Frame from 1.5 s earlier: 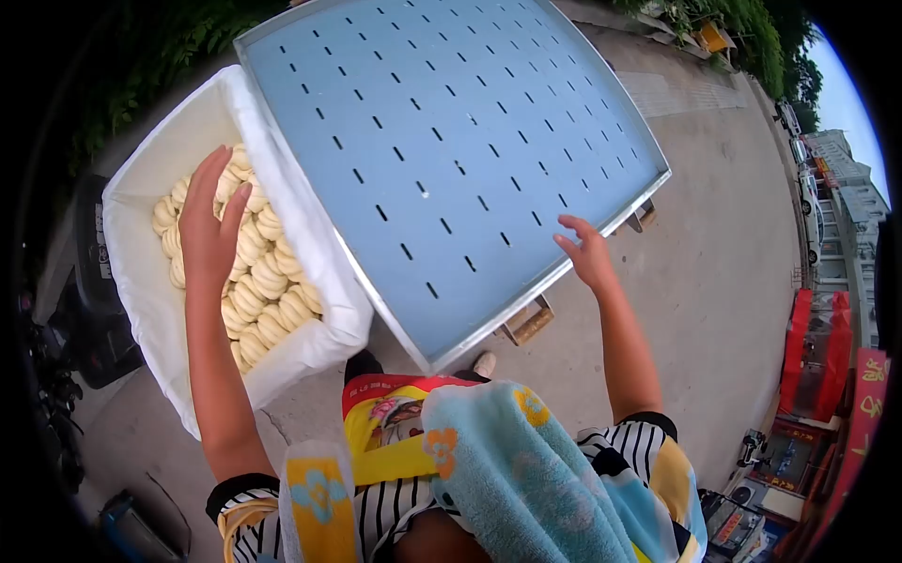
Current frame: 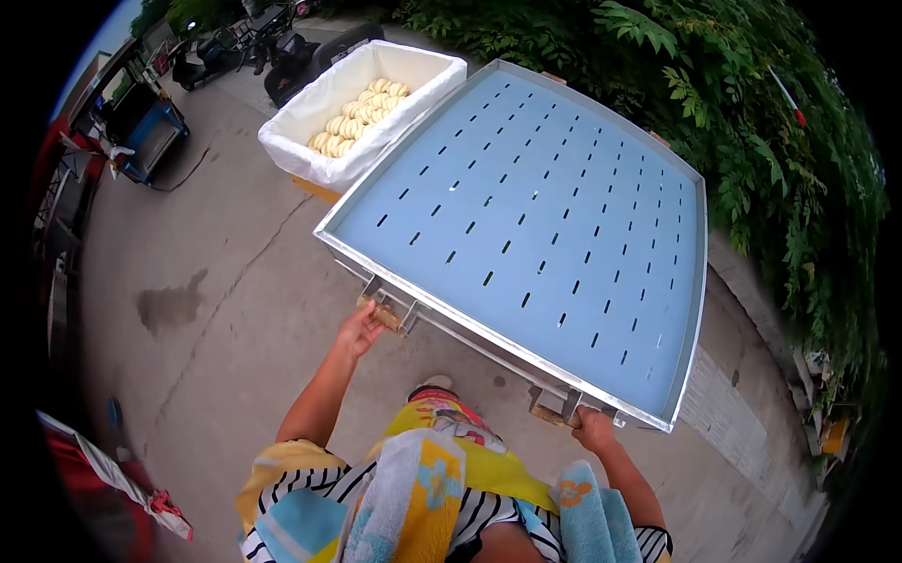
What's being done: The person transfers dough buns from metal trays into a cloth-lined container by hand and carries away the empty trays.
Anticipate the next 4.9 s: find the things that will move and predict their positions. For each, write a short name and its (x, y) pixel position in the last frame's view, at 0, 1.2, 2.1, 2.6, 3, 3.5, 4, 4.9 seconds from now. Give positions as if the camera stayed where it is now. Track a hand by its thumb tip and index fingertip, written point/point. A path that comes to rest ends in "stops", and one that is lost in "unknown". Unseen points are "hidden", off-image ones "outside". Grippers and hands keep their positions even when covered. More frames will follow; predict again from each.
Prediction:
empty metal steamer tray with blue liner: (528, 225) (617, 168) (688, 193) (721, 480) outside outside outside (131, 524)
left hand: (371, 301)/(376, 302) (621, 147)/(628, 147) (669, 171)/(674, 172) (748, 373)/(751, 379) outside outside outside (152, 555)/(146, 549)
right hand: (575, 432)/(579, 420) (771, 312)/(790, 278) (796, 377)/(813, 359) outside outside unknown

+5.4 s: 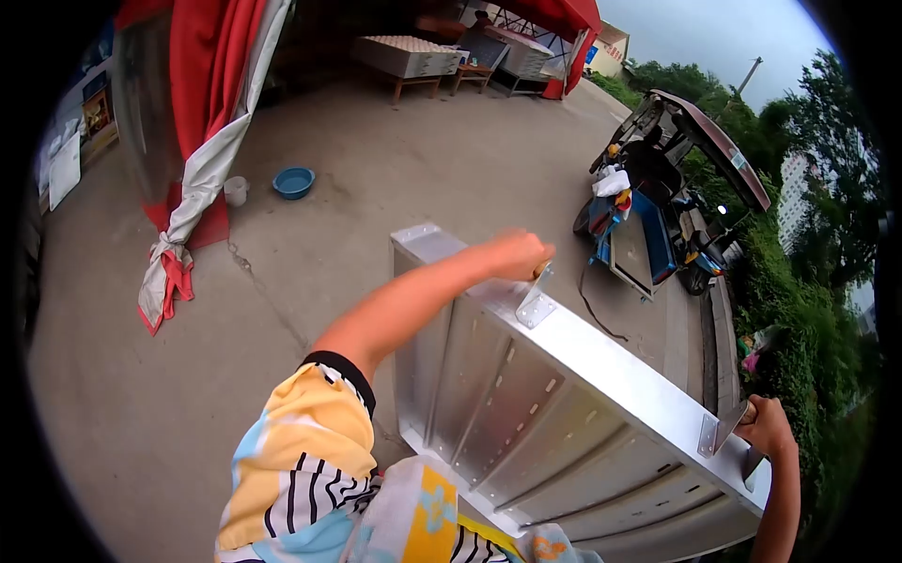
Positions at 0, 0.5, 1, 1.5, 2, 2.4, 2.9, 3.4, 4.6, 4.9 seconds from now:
empty metal steamer tray with blue liner: (564, 415) (492, 238) (469, 135) (419, 70) (359, 36) (330, 27) (282, 26) (232, 50) (223, 75) hidden
left hand: (532, 269)/(537, 259) (470, 127)/(475, 121) (452, 63)/(456, 60) (406, 26)/(408, 24) (335, 17)/(335, 16) (298, 23)/(297, 22) (249, 32)/(247, 32) (207, 54)/(206, 54) (307, 71)/(308, 74) (331, 58)/(332, 59)
right hand: (736, 428)/(745, 415) (653, 260)/(660, 252) (588, 125)/(592, 119) (500, 48)/(502, 47) (417, 17)/(415, 15) (366, 12)/(365, 10) (293, 16)/(291, 14) (231, 40)/(229, 39) (243, 76)/(242, 76) (285, 60)/(285, 60)

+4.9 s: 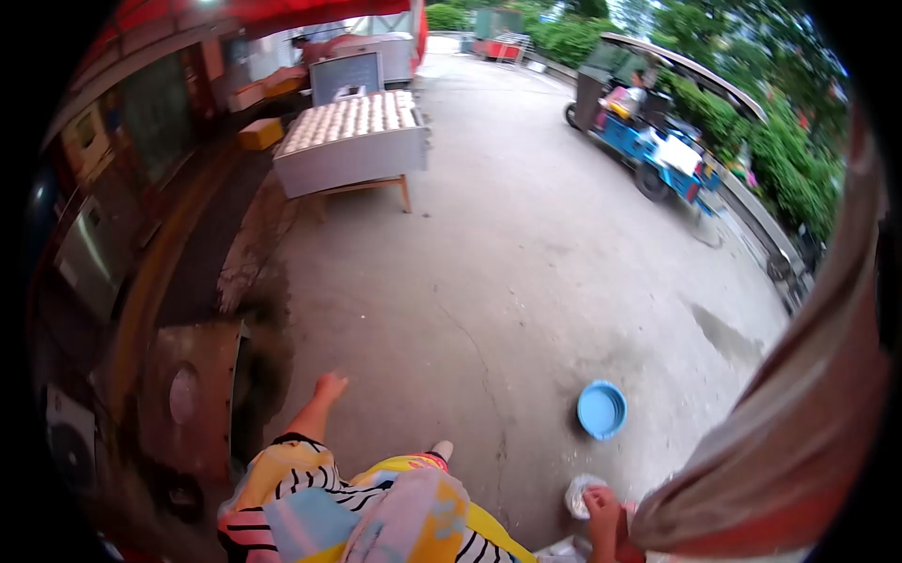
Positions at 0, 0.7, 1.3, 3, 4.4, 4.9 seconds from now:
left hand: (347, 382)/(335, 381) (447, 293)/(437, 299) (493, 229)/(484, 233) (768, 280)/(766, 279) unknown
right hand: (584, 500)/(587, 497) (601, 267)/(592, 277) (619, 259)/(616, 275) (837, 327)/(835, 331) unknown

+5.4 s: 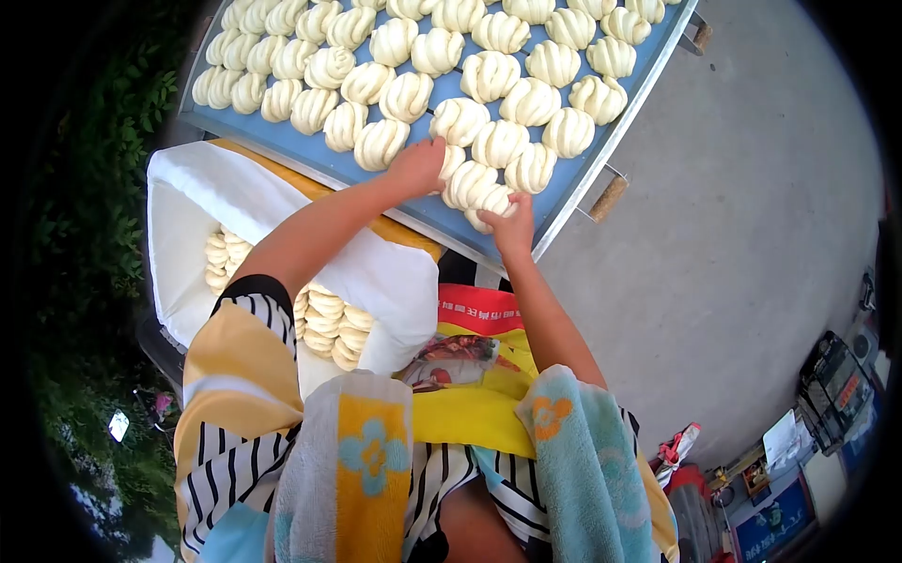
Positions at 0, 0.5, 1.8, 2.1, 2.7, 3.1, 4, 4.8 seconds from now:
row of three twisted buns: (471, 186) (473, 199) (198, 231) (208, 217) (212, 213) (208, 219) (212, 203) hidden
left hand: (440, 194)/(437, 150) (445, 216)/(463, 180) (223, 231)/(197, 233) (229, 227)/(211, 221) (255, 198)/(227, 200) (235, 223)/(225, 219) (224, 230)/(203, 223) (195, 209)/(173, 192)
right hand: (480, 217)/(510, 200) (480, 224)/(500, 190) (231, 200)/(204, 190) (239, 191)/(212, 184) (232, 186)/(211, 180) (222, 201)/(207, 191) (196, 237)/(163, 207) (296, 221)/(285, 160)

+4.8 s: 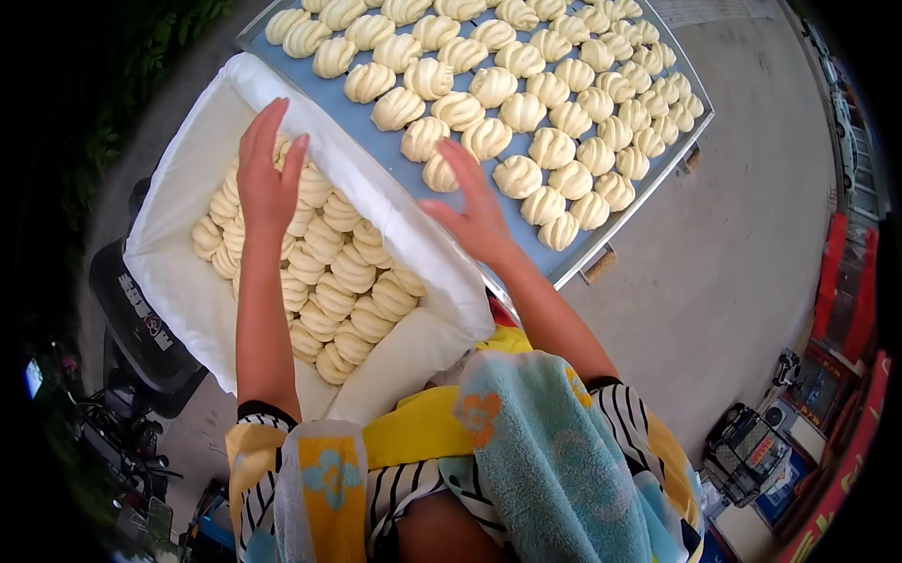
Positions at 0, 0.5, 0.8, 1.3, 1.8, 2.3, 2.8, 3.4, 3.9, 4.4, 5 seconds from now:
row of five twisted buns: (543, 205) (543, 205) (543, 203) (533, 224) (533, 232) (519, 218) (513, 216) (516, 216) (509, 210) (525, 199) (311, 339)
left hand: (311, 140)/(295, 105) (489, 155)/(512, 131) (484, 159)/(513, 128) (508, 218)/(531, 196) (445, 192)/(477, 166) (480, 194)/(502, 188) (494, 161)/(515, 142) (458, 199)/(504, 165) (473, 202)/(513, 168) (498, 199)/(520, 166) (312, 386)/(271, 344)
right hand: (425, 209)/(445, 149) (538, 242)/(569, 208) (539, 233)/(568, 203) (532, 250)/(550, 216) (528, 263)/(556, 224) (530, 256)/(553, 218) (527, 259)/(551, 216) (526, 257)/(553, 213) (529, 250)/(536, 207) (543, 233)/(549, 203) (355, 332)/(312, 323)

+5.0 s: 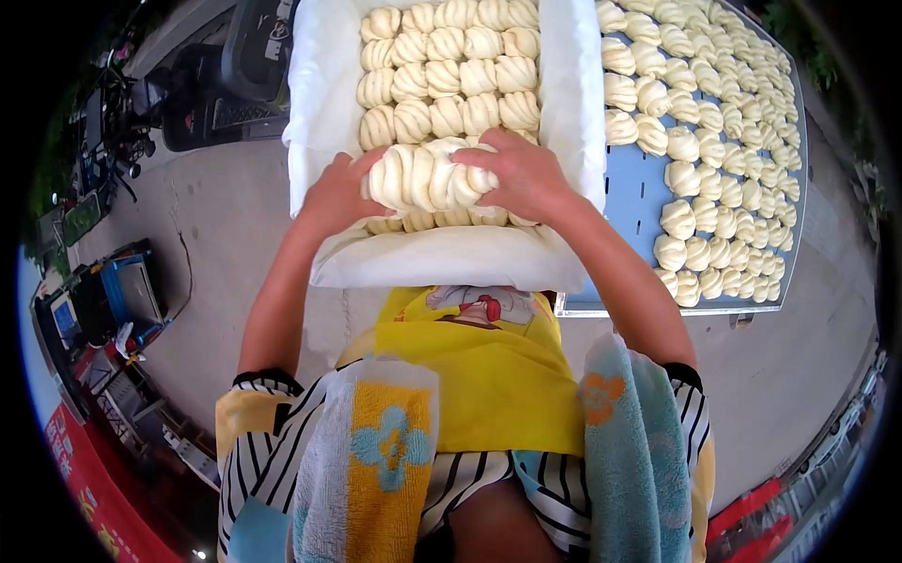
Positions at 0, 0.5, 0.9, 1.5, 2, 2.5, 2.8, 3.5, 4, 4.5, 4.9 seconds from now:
row of five twisted buns: (430, 176) (449, 212) (451, 206) (451, 206) hidden hidden hidden hidden hidden hidden hidden
left hand: (390, 214)/(389, 148) (395, 234)/(407, 199) (325, 122)/(313, 99) (532, 244)/(542, 203) (637, 364)/(630, 362) (739, 342)/(734, 346) (749, 337)/(747, 339) (723, 333)/(725, 326) stops
right hand: (489, 203)/(463, 162) (498, 214)/(469, 208) (540, 177)/(547, 128) (678, 284)/(668, 279) (785, 352)/(779, 349) (813, 350)/(808, 349) (829, 279)/(826, 278) (776, 44)/(771, 35) (749, 8)/(746, 4) (739, 6)/(733, 1) (739, 5)/(734, 2)

